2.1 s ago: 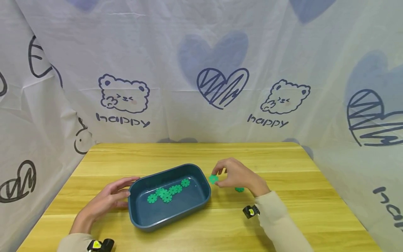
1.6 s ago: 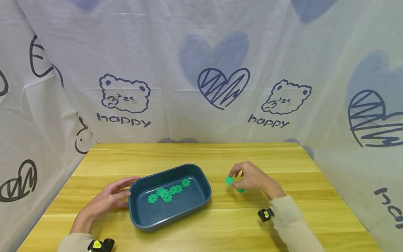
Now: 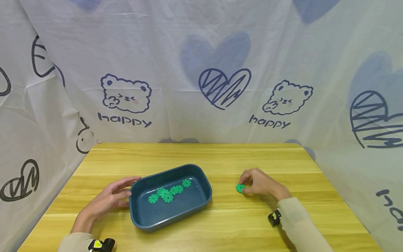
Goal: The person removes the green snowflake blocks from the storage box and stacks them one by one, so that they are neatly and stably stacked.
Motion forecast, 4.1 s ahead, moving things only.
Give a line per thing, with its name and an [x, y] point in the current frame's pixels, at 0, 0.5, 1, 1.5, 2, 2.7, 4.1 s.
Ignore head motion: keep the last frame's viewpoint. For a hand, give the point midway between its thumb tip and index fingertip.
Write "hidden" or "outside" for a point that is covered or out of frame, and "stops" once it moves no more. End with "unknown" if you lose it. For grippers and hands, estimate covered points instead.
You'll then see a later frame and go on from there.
right hand: [237, 186] [237, 186] [237, 186] [237, 186] [230, 178] [200, 173] [168, 195]

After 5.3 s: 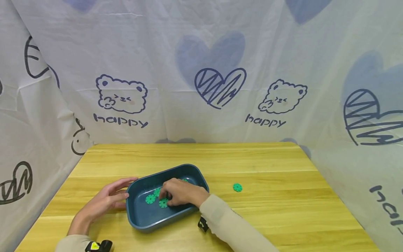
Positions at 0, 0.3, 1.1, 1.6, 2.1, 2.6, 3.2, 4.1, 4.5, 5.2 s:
green snowflake block: [164, 203] [165, 203] [173, 199] [176, 193] [184, 187] [198, 181] [220, 179] [235, 184] stops
right hand: [164, 198] [166, 197] [173, 195] [176, 190] [184, 185] [198, 180] [218, 177] [233, 182] stops

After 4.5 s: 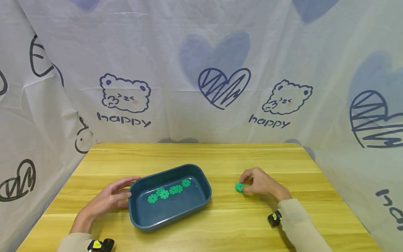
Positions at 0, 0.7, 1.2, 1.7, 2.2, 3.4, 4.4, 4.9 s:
right hand: [237, 184] [237, 185] [237, 185] [237, 185] [231, 175] [184, 180] [174, 189] [174, 190]

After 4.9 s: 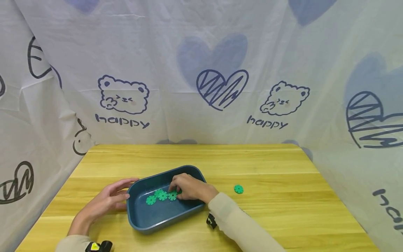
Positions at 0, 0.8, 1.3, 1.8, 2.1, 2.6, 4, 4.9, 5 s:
green snowflake block: [173, 196] [175, 197] [178, 193] [183, 189] [191, 186] [207, 182] [238, 187] stops
right hand: [172, 191] [175, 192] [178, 189] [184, 186] [191, 184] [206, 181] [236, 184] stops

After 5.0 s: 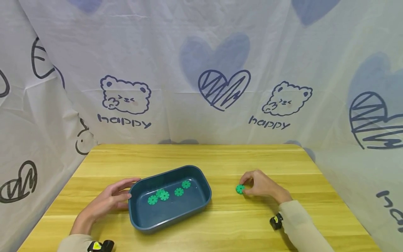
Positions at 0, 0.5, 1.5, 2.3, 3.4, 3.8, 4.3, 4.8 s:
right hand: [237, 186] [237, 186] [232, 177] [196, 176] [178, 187] stops

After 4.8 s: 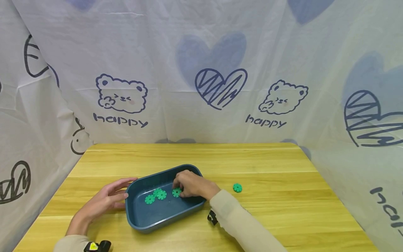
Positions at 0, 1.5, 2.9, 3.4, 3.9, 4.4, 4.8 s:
green snowflake block: [176, 193] [183, 187] [226, 180] [235, 183] [237, 185] stops
right hand: [176, 189] [183, 186] [223, 178] [232, 182] [234, 184] stops

